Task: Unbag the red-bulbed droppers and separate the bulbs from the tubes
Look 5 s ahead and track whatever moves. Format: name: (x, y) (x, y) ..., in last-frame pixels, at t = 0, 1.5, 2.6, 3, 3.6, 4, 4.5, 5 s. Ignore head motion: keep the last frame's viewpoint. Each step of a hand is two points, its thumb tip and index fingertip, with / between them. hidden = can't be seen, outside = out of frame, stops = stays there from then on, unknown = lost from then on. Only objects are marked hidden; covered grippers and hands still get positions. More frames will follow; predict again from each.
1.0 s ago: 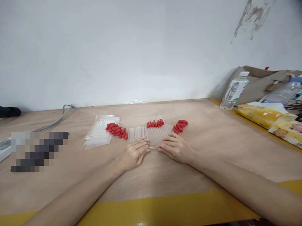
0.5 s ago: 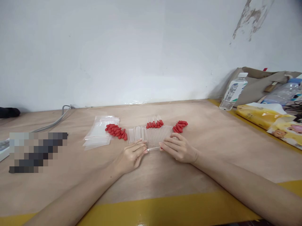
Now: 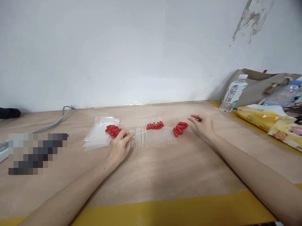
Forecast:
clear dropper tube: hidden hidden (152, 133) (151, 142) (154, 150) (154, 150) (148, 135) (149, 133)
red rubber bulb: hidden (163, 122) (162, 135) (161, 141) (161, 150) (162, 149) (183, 122) (189, 117)
left hand: (133, 137)/(136, 135) (150, 145)/(151, 140) (144, 141)/(147, 130) (150, 145)/(153, 142) (151, 152)/(154, 152) (150, 152)/(154, 152) (142, 138)/(147, 135) (148, 138)/(154, 135)
right hand: (189, 117)/(190, 117) (166, 120)/(166, 122) (166, 135)/(163, 134) (163, 146)/(160, 141) (161, 151)/(159, 150) (163, 150)/(161, 148) (183, 124)/(182, 122) (191, 118)/(190, 117)

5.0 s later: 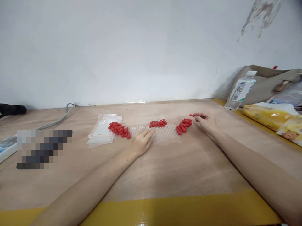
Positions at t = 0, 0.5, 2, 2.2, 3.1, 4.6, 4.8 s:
clear dropper tube: hidden hidden (161, 110) (163, 130) (158, 145) (158, 131) hidden
red rubber bulb: hidden hidden (171, 118) (174, 131) (164, 146) (189, 118) (189, 119)
left hand: (150, 136)/(157, 132) (160, 144)/(160, 135) (152, 140)/(155, 130) (154, 139)/(158, 129) (158, 147)/(159, 146) (159, 137)/(162, 136) (162, 142)/(163, 136)
right hand: (195, 116)/(193, 115) (190, 116)/(189, 117) (168, 117)/(170, 119) (171, 133)/(168, 127) (164, 147)/(163, 145) (186, 117)/(187, 117) (189, 114)/(189, 116)

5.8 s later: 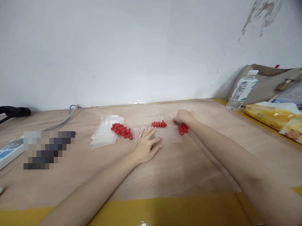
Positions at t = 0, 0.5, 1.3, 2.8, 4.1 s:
clear dropper tube: (170, 116) (173, 105) (159, 147) (162, 148) (162, 135)
red rubber bulb: (176, 121) (179, 110) (166, 148) (172, 147) (188, 120)
left hand: (161, 146)/(162, 139) (156, 142)/(159, 132) (160, 146)/(160, 143) (157, 148)/(161, 148) (170, 147)/(167, 134)
right hand: (176, 121)/(179, 120) (177, 111)/(178, 111) (164, 146)/(163, 143) (173, 146)/(167, 145) (189, 116)/(192, 117)

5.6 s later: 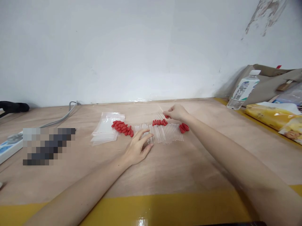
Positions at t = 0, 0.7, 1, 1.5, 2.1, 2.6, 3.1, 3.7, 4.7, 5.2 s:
clear dropper tube: (162, 111) (159, 140) (160, 143) (160, 144) (151, 137) (154, 127) hidden hidden hidden hidden
red rubber bulb: (167, 116) (167, 140) (166, 144) (168, 145) (183, 127) (199, 113) (192, 115) (193, 117) hidden hidden
red rubber bulb: hidden (166, 122) (166, 122) (166, 122) (166, 122) (166, 122) (166, 122) (166, 122) (166, 122) (172, 117)
left hand: (151, 143)/(154, 135) (158, 142)/(160, 139) (159, 144)/(161, 141) (158, 147)/(161, 146) (145, 140)/(148, 138) (153, 130)/(157, 130) (163, 146)/(162, 138) (155, 143)/(156, 141) (162, 157)/(167, 151) (156, 146)/(159, 139)
right hand: (164, 114)/(167, 118) (167, 141)/(164, 138) (165, 145)/(162, 143) (168, 146)/(165, 145) (184, 128)/(182, 125) (200, 113)/(201, 113) (194, 114)/(196, 115) (199, 112)/(197, 112) (165, 122)/(167, 121) (169, 117)/(168, 112)

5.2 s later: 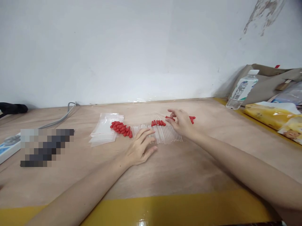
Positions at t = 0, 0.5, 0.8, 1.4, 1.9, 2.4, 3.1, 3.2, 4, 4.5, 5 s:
clear dropper tube: (161, 115) (157, 144) (157, 146) (157, 149) (157, 148) (157, 148) (149, 134) (142, 129) (141, 132) hidden hidden
red rubber bulb: (170, 118) (164, 144) (163, 147) (164, 149) (166, 147) (168, 147) (180, 130) (188, 118) (194, 114) (191, 117) hidden
left hand: (155, 147)/(158, 140) (154, 146)/(157, 141) (156, 148)/(157, 145) (155, 151)/(157, 152) (153, 151)/(156, 151) (153, 151)/(156, 150) (141, 138)/(143, 136) (137, 133)/(140, 130) (140, 135)/(142, 131) (141, 137)/(142, 130) (142, 138)/(144, 132)
right hand: (167, 118)/(167, 113) (163, 145)/(160, 143) (163, 147)/(161, 146) (165, 150)/(162, 147) (168, 148)/(163, 146) (166, 150)/(163, 145) (180, 131)/(177, 126) (186, 122)/(184, 117) (195, 116)/(196, 113) (194, 115)/(196, 114) (176, 116)/(176, 118)

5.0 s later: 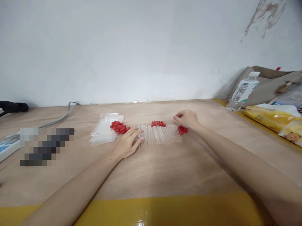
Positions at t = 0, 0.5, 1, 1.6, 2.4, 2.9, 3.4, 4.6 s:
clear dropper tube: hidden (162, 117) (162, 123) (164, 134) (161, 146) (160, 149) (168, 140) (167, 135)
red rubber bulb: (164, 124) (164, 124) (160, 129) (151, 140) (153, 147) (153, 149) (141, 143) (129, 133)
left hand: (142, 138)/(144, 132) (142, 139)/(145, 134) (142, 139)/(145, 134) (152, 143)/(154, 135) (154, 149)/(156, 145) (154, 150)/(154, 151) (143, 142)/(142, 146) (132, 132)/(132, 130)
right hand: (176, 117)/(176, 119) (162, 122)/(165, 122) unknown

